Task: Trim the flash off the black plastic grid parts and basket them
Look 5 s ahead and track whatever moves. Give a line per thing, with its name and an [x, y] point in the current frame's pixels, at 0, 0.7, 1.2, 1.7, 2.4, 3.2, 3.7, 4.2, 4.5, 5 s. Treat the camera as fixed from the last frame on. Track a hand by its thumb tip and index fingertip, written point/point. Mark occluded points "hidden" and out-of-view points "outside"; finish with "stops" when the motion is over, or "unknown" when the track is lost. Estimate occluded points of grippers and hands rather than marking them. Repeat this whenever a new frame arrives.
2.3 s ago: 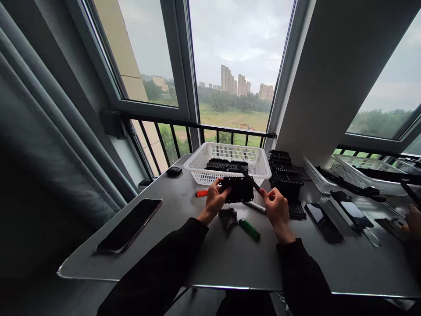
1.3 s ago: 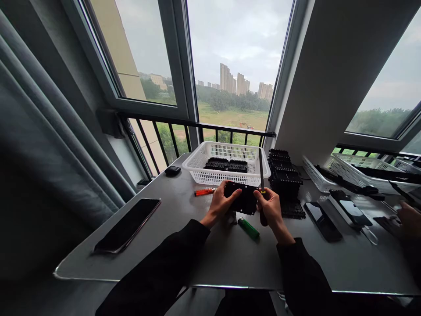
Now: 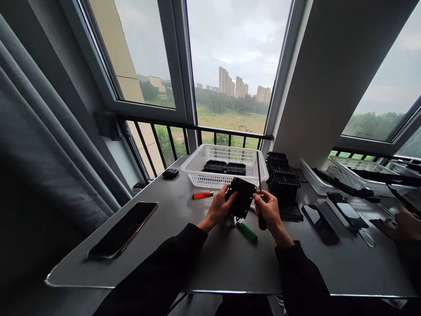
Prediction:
black plastic grid part: [240, 197] [236, 198] [236, 195] [231, 194] [228, 192] [228, 193] [229, 193] [234, 196] [229, 189] [236, 192]
flat metal file with black and yellow handle: [261, 189] [258, 188] [238, 202] [245, 200] [246, 198] [245, 199] [254, 192] [252, 181] [256, 185] [259, 188]
left hand: [239, 193]/[237, 190] [236, 193]/[232, 188] [236, 195]/[228, 188] [232, 193]/[223, 186] [229, 191]/[219, 185] [228, 191]/[218, 184] [229, 191]/[222, 182] [231, 196]/[229, 198] [224, 188]/[214, 190] [233, 191]/[227, 185]
right hand: [253, 194]/[254, 195] [257, 190]/[254, 197] [239, 203]/[240, 217] [244, 199]/[243, 213] [244, 199]/[243, 213] [246, 199]/[247, 213] [249, 197]/[248, 203] [242, 185]/[247, 186] [245, 194]/[249, 191] [250, 194]/[250, 194]

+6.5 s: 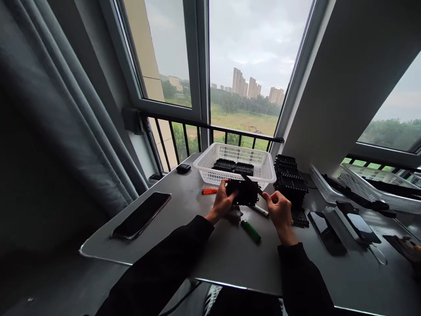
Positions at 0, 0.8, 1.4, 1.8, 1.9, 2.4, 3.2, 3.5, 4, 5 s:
flat metal file with black and yellow handle: [261, 193] [263, 193] [267, 192] [268, 193] [264, 196] [258, 202] [271, 189] [268, 192] [268, 197] [273, 194]
left hand: [239, 192]/[232, 184] [239, 191]/[233, 184] [239, 190]/[232, 184] [239, 191]/[231, 184] [239, 192]/[232, 184] [239, 193]/[232, 185] [243, 198]/[238, 189] [242, 196]/[236, 187] [236, 184]/[234, 185] [248, 198]/[245, 189]
right hand: [264, 193]/[270, 203] [266, 194]/[271, 204] [269, 193]/[273, 204] [268, 193]/[271, 204] [264, 194]/[268, 205] [255, 197]/[261, 207] [258, 195]/[266, 193] [260, 194]/[261, 196] [256, 196]/[256, 196] [268, 191]/[262, 196]

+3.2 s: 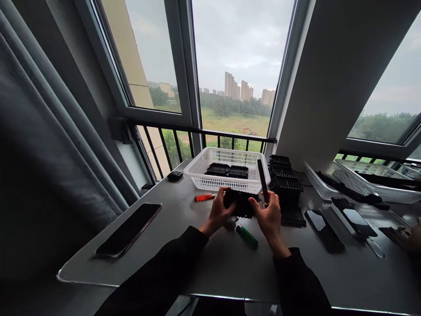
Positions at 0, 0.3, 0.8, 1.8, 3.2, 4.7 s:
flat metal file with black and yellow handle: [265, 191] [262, 194] [262, 200] [268, 196] [248, 203] [261, 207]
left hand: [237, 203]/[231, 194] [235, 201]/[229, 191] [229, 189]/[228, 190] [242, 202]/[239, 193] [234, 197]/[228, 191] [234, 200]/[229, 197]
right hand: [252, 199]/[261, 196] [254, 197]/[256, 199] [250, 200]/[251, 199] [262, 194]/[257, 199] [247, 203]/[250, 221] [252, 199]/[252, 203]

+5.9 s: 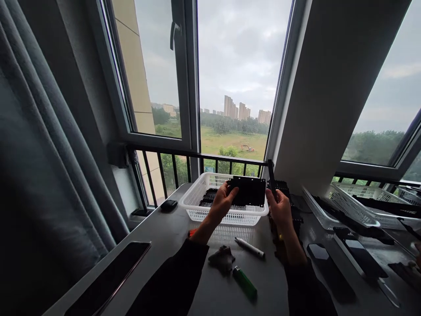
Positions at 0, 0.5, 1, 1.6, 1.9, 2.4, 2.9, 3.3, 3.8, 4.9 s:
black plastic grid part: [248, 191] [244, 190] [246, 190] [243, 190] [240, 191] [243, 192] [251, 196] [253, 195] [253, 191] [241, 199]
flat metal file with black and yellow handle: [274, 193] [276, 201] [263, 208] [265, 207] [270, 204] [276, 201] [272, 195] [272, 196] [268, 206] [267, 196]
left hand: [241, 188]/[238, 183] [228, 181]/[234, 182] [237, 187]/[233, 186] [235, 186]/[231, 186] [233, 185]/[230, 184] [236, 188]/[234, 185] [247, 196]/[241, 191] [252, 198]/[242, 193] [259, 210]/[254, 207] [240, 197]/[222, 179]
right hand: [270, 190]/[269, 200] [273, 197]/[285, 213] [255, 204]/[265, 219] [260, 203]/[268, 218] [268, 201]/[279, 216] [276, 200]/[288, 214] [261, 198]/[267, 202] [262, 194]/[266, 199] [255, 198]/[252, 191] [267, 198]/[275, 216]

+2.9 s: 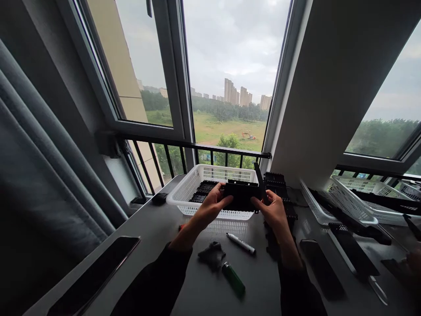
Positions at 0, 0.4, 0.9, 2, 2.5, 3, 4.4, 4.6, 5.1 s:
black plastic grid part: [241, 196] [243, 196] [242, 192] [227, 203] [229, 202] [228, 200] [231, 207] [233, 209] [237, 206]
flat metal file with black and yellow handle: [264, 195] [264, 196] [259, 209] [257, 199] [257, 211] [260, 211] [255, 207] [258, 205] [259, 201]
left hand: [235, 197]/[231, 190] [240, 201]/[230, 194] [247, 215]/[242, 211] [227, 199]/[206, 180] [226, 197]/[201, 189] [225, 197]/[202, 192] [235, 204]/[214, 196] [238, 207]/[218, 197] [231, 204]/[221, 205]
right hand: [252, 199]/[259, 202] [253, 194]/[258, 199] [243, 201]/[243, 190] [256, 203]/[265, 221] [255, 210]/[267, 226] [258, 210]/[272, 226] [243, 211]/[253, 215] [245, 209]/[256, 214] [250, 203]/[253, 202]

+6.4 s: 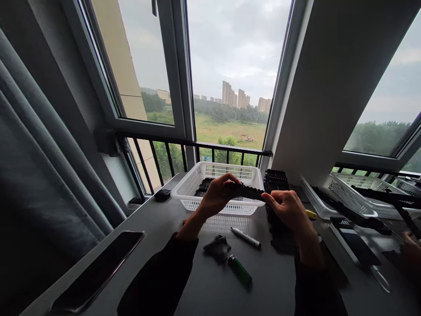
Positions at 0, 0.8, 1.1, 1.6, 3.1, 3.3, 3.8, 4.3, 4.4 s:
black plastic grid part: [245, 191] [244, 190] [244, 191] [221, 198] [228, 225] stops
flat metal file with black and yellow handle: [270, 198] [274, 199] [273, 199] [266, 222] [259, 259] stops
left hand: [244, 194]/[239, 188] [241, 193]/[236, 187] [241, 192]/[236, 186] [213, 206]/[207, 205] [208, 228]/[210, 232] [208, 227]/[210, 231] [210, 227]/[211, 230] [212, 227]/[212, 224] [216, 227]/[213, 219]
right hand: [262, 195]/[278, 210] [266, 194]/[282, 208] [269, 195]/[285, 208] [264, 230]/[263, 225] [243, 226]/[242, 223] [244, 225]/[242, 223] [245, 225]/[244, 220] stops

